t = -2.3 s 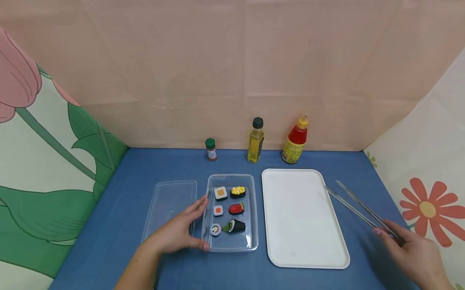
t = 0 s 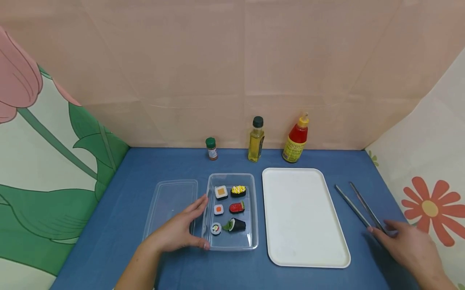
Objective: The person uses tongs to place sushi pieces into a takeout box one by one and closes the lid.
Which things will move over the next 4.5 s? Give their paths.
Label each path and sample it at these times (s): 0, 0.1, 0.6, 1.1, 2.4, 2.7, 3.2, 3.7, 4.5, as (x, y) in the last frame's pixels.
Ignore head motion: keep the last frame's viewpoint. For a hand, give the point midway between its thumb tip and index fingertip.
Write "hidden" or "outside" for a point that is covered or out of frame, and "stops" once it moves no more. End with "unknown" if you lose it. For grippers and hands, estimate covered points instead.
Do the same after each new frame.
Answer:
right hand: (375, 229) (372, 226) (354, 221) (335, 219) (278, 218) (267, 222) (251, 227) (224, 237) (180, 247)

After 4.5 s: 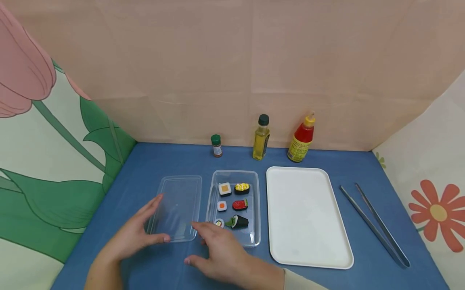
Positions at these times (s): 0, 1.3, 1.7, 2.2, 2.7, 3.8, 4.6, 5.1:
clear plastic lid: (176, 208) (176, 208) (175, 208) (170, 209) (168, 199) (209, 178) (233, 179) (239, 188)
left hand: (164, 215) (153, 225) (153, 223) (146, 220) (142, 212) (186, 196) (208, 195) (203, 186)
right hand: (183, 240) (174, 229) (175, 229) (171, 231) (174, 222) (232, 199) (258, 198) (271, 193)

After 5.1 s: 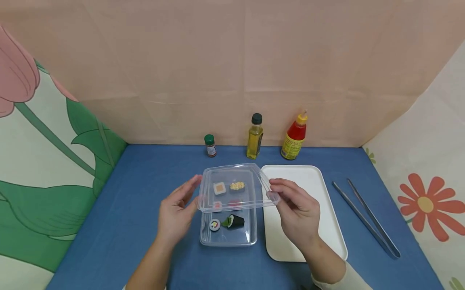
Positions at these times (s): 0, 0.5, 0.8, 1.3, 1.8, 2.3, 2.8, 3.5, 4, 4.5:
clear plastic lid: (235, 188) (234, 191) (227, 178) (230, 175) (229, 189) (228, 203) stops
left hand: (198, 187) (198, 188) (201, 192) (198, 185) (201, 193) (202, 201) (203, 205) (204, 215) (204, 216) (205, 203)
right hand: (267, 192) (264, 190) (261, 187) (257, 181) (252, 186) (250, 195) (250, 199) (245, 215) (245, 215) (246, 202)

